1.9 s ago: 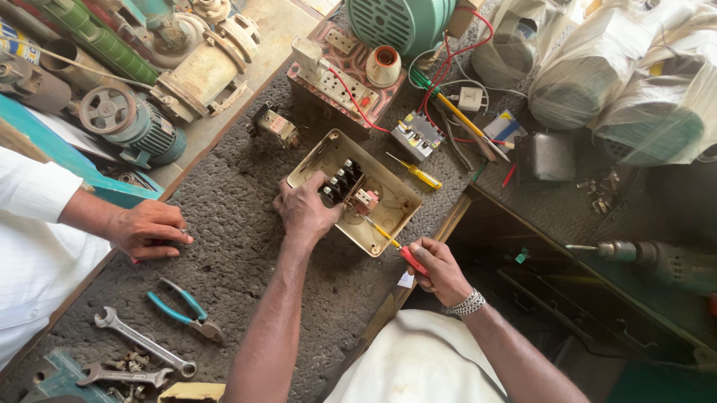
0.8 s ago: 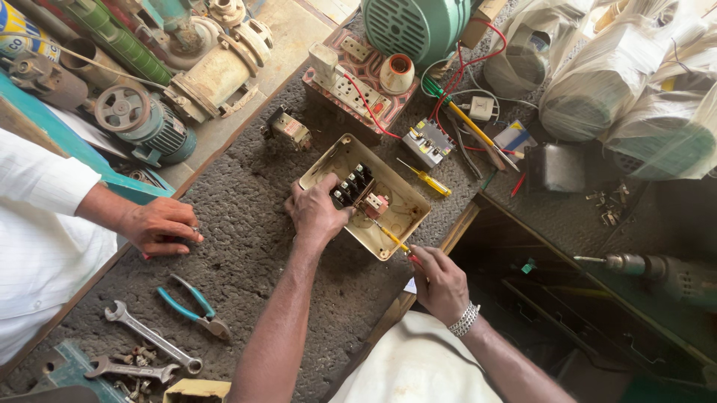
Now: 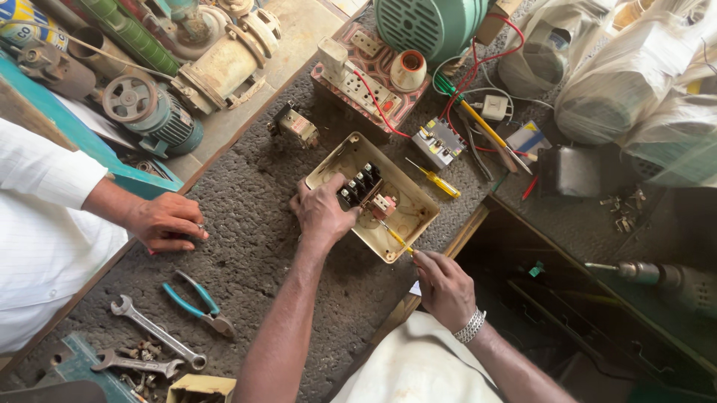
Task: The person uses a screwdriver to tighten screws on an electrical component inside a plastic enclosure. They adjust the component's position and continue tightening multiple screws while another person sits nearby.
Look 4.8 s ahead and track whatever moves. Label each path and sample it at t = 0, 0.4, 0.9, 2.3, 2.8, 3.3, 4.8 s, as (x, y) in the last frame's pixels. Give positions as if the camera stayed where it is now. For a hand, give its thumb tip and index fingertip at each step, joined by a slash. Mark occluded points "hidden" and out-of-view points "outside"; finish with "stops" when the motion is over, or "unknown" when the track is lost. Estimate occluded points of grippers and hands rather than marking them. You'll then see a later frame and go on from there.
red-handled screwdriver with yellow shaft: (409, 251) (412, 255) (412, 254) (478, 232) (490, 225) (502, 217) (428, 191)
beige enclosure with contactor: (372, 198) (372, 198) (372, 198) (386, 221) (409, 227) (384, 206) (351, 235)
left hand: (357, 212)/(345, 186) (358, 214)/(344, 187) (358, 214)/(346, 188) (372, 233)/(369, 214) (373, 258)/(363, 256) (380, 240)/(350, 223) (328, 252)/(304, 222)
right hand: (420, 269)/(417, 252) (422, 272)/(422, 251) (421, 269)/(418, 255) (475, 236)/(479, 227) (510, 247)/(519, 232) (485, 235)/(496, 220) (434, 206)/(433, 196)

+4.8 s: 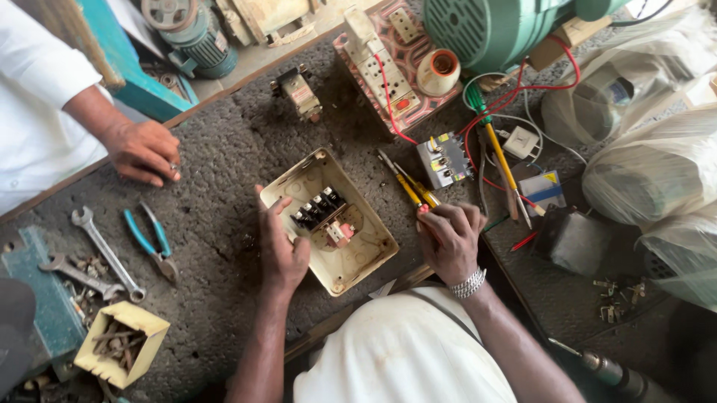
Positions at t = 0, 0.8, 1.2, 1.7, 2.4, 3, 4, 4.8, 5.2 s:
left hand: (299, 231)/(284, 194) (306, 228)/(290, 188) (306, 226)/(290, 187) (306, 226)/(292, 187) (334, 225)/(331, 205) (297, 205)/(296, 198) (308, 196)/(308, 188) (272, 272)/(272, 256) (296, 261)/(304, 264)
right hand: (420, 223)/(421, 212) (400, 174)/(393, 175) (390, 175)/(390, 170) (394, 178)/(387, 173) (359, 214)/(359, 214) (373, 212)/(355, 185) (360, 225)/(345, 200) (423, 236)/(440, 200) (415, 223)/(422, 202)

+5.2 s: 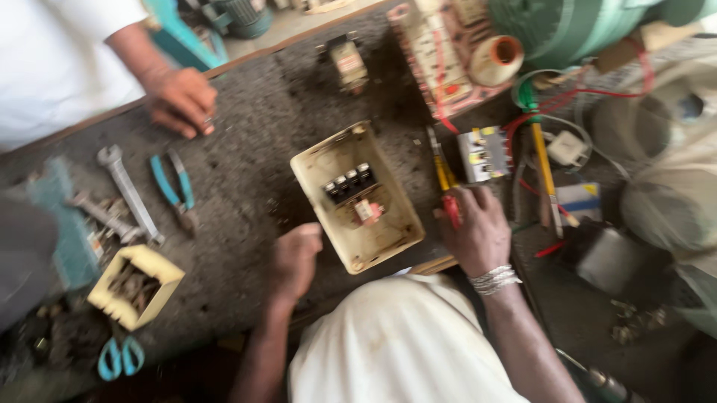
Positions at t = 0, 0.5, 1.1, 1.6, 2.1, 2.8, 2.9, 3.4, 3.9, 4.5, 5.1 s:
beige enclosure with contactor: (357, 198) (331, 212) (253, 258) (312, 171) (311, 168) (346, 179) (345, 178) (343, 178) (353, 179) (361, 179) (354, 190)
dark grey metal box cover: (603, 261) (603, 261) (603, 261) (603, 261) (603, 261) (596, 236) (595, 233) outside (602, 269) (611, 268) (611, 268)
left hand: (313, 233)/(320, 238) (311, 241)/(301, 260) (234, 292)/(231, 290) (291, 195)/(289, 201) (292, 197)/(272, 207) (329, 227)/(304, 247) (327, 228)/(303, 249) (326, 223)/(303, 243) (335, 225)/(314, 243) (338, 227)/(319, 247) (325, 238)/(307, 252)
right hand: (438, 214)/(450, 194) (452, 223)/(455, 207) (377, 260)/(377, 240) (435, 287)/(434, 259) (560, 321)/(571, 326) (537, 273)/(599, 229) (542, 266)/(606, 218) (661, 326)/outside (562, 272)/(615, 263) (423, 231)/(424, 219) (381, 205)/(373, 205)

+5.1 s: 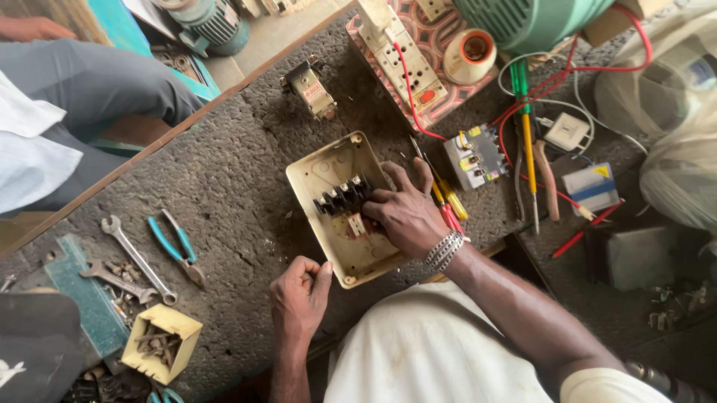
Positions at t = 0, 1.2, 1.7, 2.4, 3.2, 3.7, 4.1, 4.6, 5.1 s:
small brass contact strip: hidden (391, 256) (401, 227) (382, 220) (375, 214) hidden hidden hidden hidden
left hand: (330, 264)/(316, 280) (358, 260)/(360, 238) (313, 224)/(318, 220) (353, 214)/(340, 192) (355, 213)/(338, 195) (352, 207)/(344, 186) (349, 208)/(336, 192) (347, 206)/(338, 183) (346, 203)/(340, 178)
right hand: (381, 221)/(372, 222) (406, 274)/(406, 262) (409, 248)/(414, 240) (403, 243)/(392, 235) (390, 231)/(388, 228) (381, 233)/(376, 227) (377, 229)/(374, 203) (377, 220)/(366, 203) (374, 217)/(362, 197)

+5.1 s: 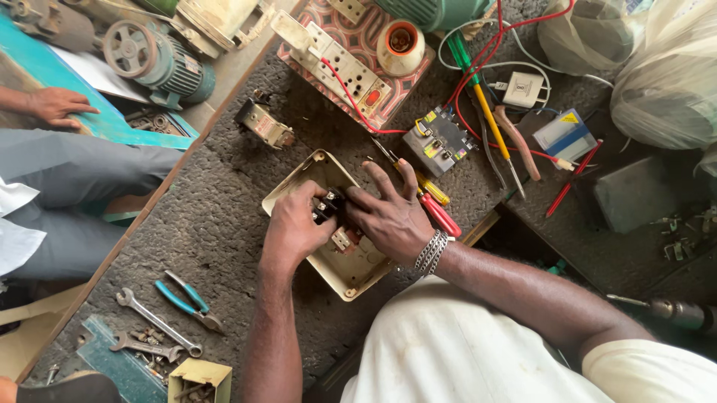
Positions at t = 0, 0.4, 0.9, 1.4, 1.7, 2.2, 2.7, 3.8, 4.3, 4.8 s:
left hand: (334, 217)/(322, 195) (335, 215)/(321, 192) (338, 215)/(323, 195) (336, 218)/(324, 197) (337, 217)/(324, 197) (335, 222)/(323, 194) (339, 215)/(325, 195) (344, 216)/(327, 201) (343, 219)/(332, 185) (345, 223)/(339, 190)
right hand: (364, 223)/(347, 207) (365, 217)/(348, 206) (367, 216)/(351, 204) (365, 223)/(352, 207) (364, 217)/(348, 202) (371, 218)/(352, 205) (371, 221)/(352, 201) (376, 223)/(355, 204) (379, 222)/(358, 206) (387, 226)/(366, 206)

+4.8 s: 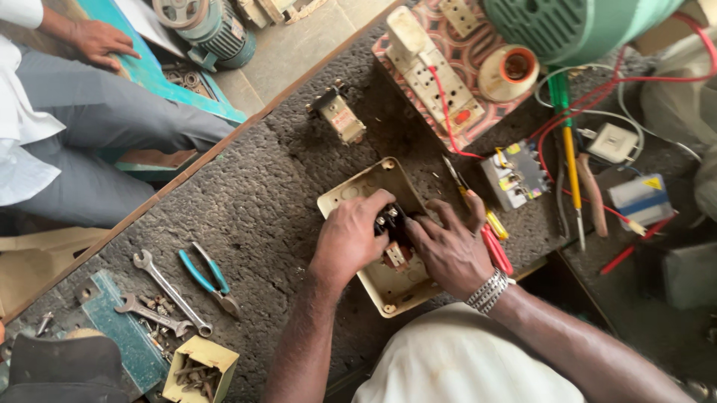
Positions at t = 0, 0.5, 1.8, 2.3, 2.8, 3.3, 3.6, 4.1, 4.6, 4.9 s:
beige enclosure with contactor: (388, 236) (396, 239) (405, 243) (402, 247) (399, 249) (398, 251) (398, 251) (397, 248) stops
left hand: (387, 233)/(387, 198) (386, 243)/(396, 205) (399, 247)/(405, 214) (391, 233)/(405, 210) (390, 242)/(401, 215) (393, 261)/(403, 218) (392, 261)/(400, 215) (391, 242)/(401, 215) (392, 244)/(403, 221) (391, 247)/(400, 210)
right hand: (426, 244)/(410, 220) (436, 255)/(424, 228) (443, 262)/(431, 230) (442, 266)/(434, 238) (433, 269)/(430, 240) (444, 271)/(435, 246) (440, 274)/(434, 248) (440, 262)/(428, 242) (436, 254)/(427, 239) (426, 254)/(426, 230)

